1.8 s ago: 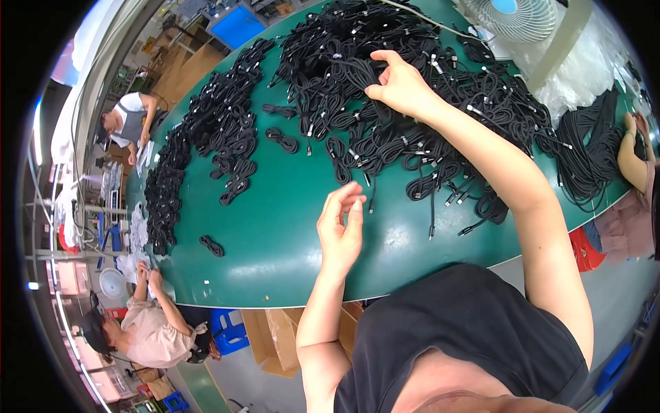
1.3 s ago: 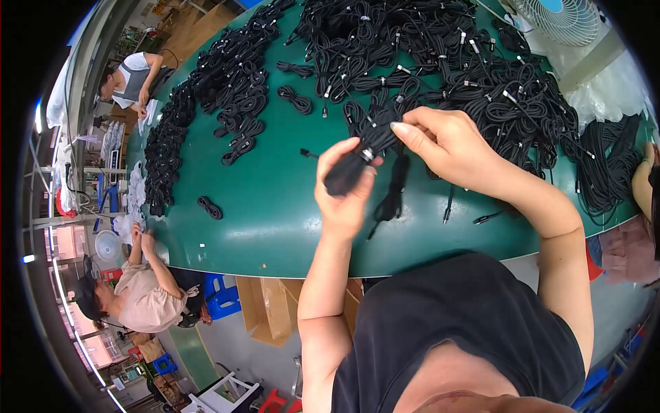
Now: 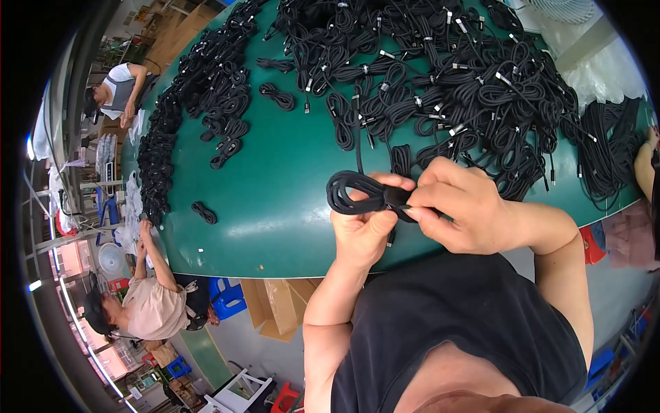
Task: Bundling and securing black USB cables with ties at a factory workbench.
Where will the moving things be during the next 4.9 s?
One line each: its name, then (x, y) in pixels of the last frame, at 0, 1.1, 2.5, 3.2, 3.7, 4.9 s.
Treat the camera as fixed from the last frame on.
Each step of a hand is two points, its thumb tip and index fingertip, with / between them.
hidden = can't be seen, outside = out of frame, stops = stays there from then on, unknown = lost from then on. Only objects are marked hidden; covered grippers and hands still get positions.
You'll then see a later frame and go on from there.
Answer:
coiled black USB cable: (384, 196) (385, 185) (396, 181) (380, 182) (379, 189) (409, 162)
left hand: (392, 219)/(389, 192) (387, 206)/(393, 177) (367, 175)/(408, 175) (367, 190)/(368, 159) (380, 209)/(375, 180) (378, 187)/(374, 174)
right hand: (419, 214)/(419, 203) (406, 205)/(415, 198) (408, 144)/(404, 112) (408, 213)/(399, 170) (421, 200)/(423, 191) (428, 132)/(424, 132)

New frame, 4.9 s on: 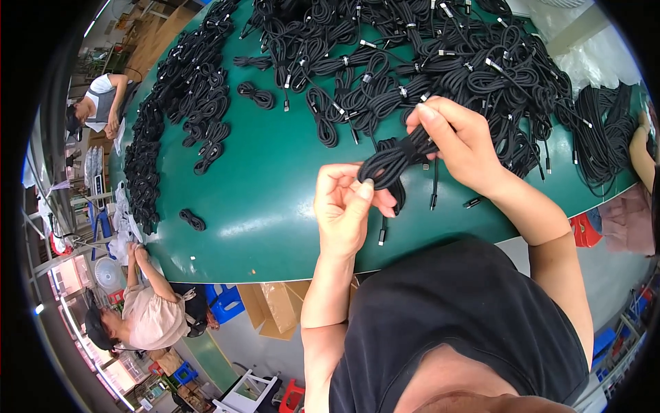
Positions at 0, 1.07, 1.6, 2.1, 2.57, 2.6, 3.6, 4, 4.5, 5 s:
coiled black USB cable: (398, 158) (315, 138) (188, 182) stops
coiled black USB cable: (401, 95) (403, 93) (369, 165) (345, 152) (351, 153) (352, 153) (391, 195) (391, 199) (384, 195) (392, 199)
left hand: (366, 184)/(361, 171) (291, 162)/(319, 143) (334, 157)/(380, 149) (339, 156)/(328, 127) (354, 162)/(352, 135) (352, 160)/(352, 135) (393, 184)/(404, 179) (384, 190)/(404, 184) (376, 182)/(395, 173) (390, 178)/(406, 170)
right hand: (417, 123)/(413, 124) (407, 88)/(400, 79) (390, 167)/(364, 163) (400, 193)/(408, 184) (401, 184)/(397, 170) (401, 185)/(396, 170) (432, 193)/(421, 180) (437, 195)/(444, 190) (427, 192)/(436, 179) (423, 209)/(422, 199)

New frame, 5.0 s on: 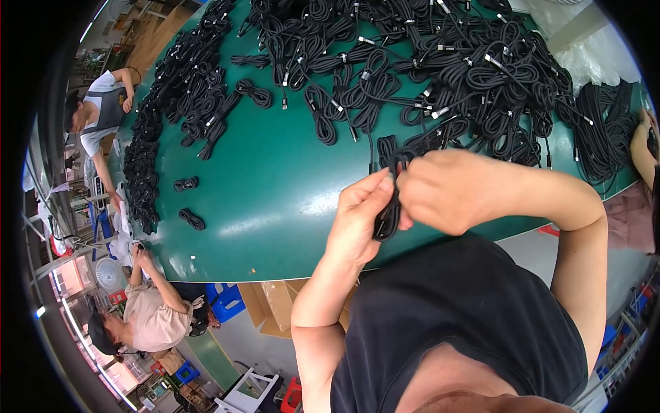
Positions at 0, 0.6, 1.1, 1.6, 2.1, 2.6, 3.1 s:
coiled black USB cable: (390, 198) (389, 201) (389, 195) (392, 169) (385, 158) (402, 143) (396, 134)
left hand: (387, 176)/(403, 168) (388, 174)/(406, 168) (382, 180)/(400, 165) (397, 199)/(378, 161) (368, 172)/(371, 154) (385, 154)/(404, 143) (402, 177)/(372, 131)
right hand: (422, 208)/(420, 198) (424, 203)/(422, 190) (424, 170)/(418, 160) (401, 153)/(402, 136) (377, 114)/(376, 123) (373, 65)/(360, 82) (399, 40)/(365, 56)

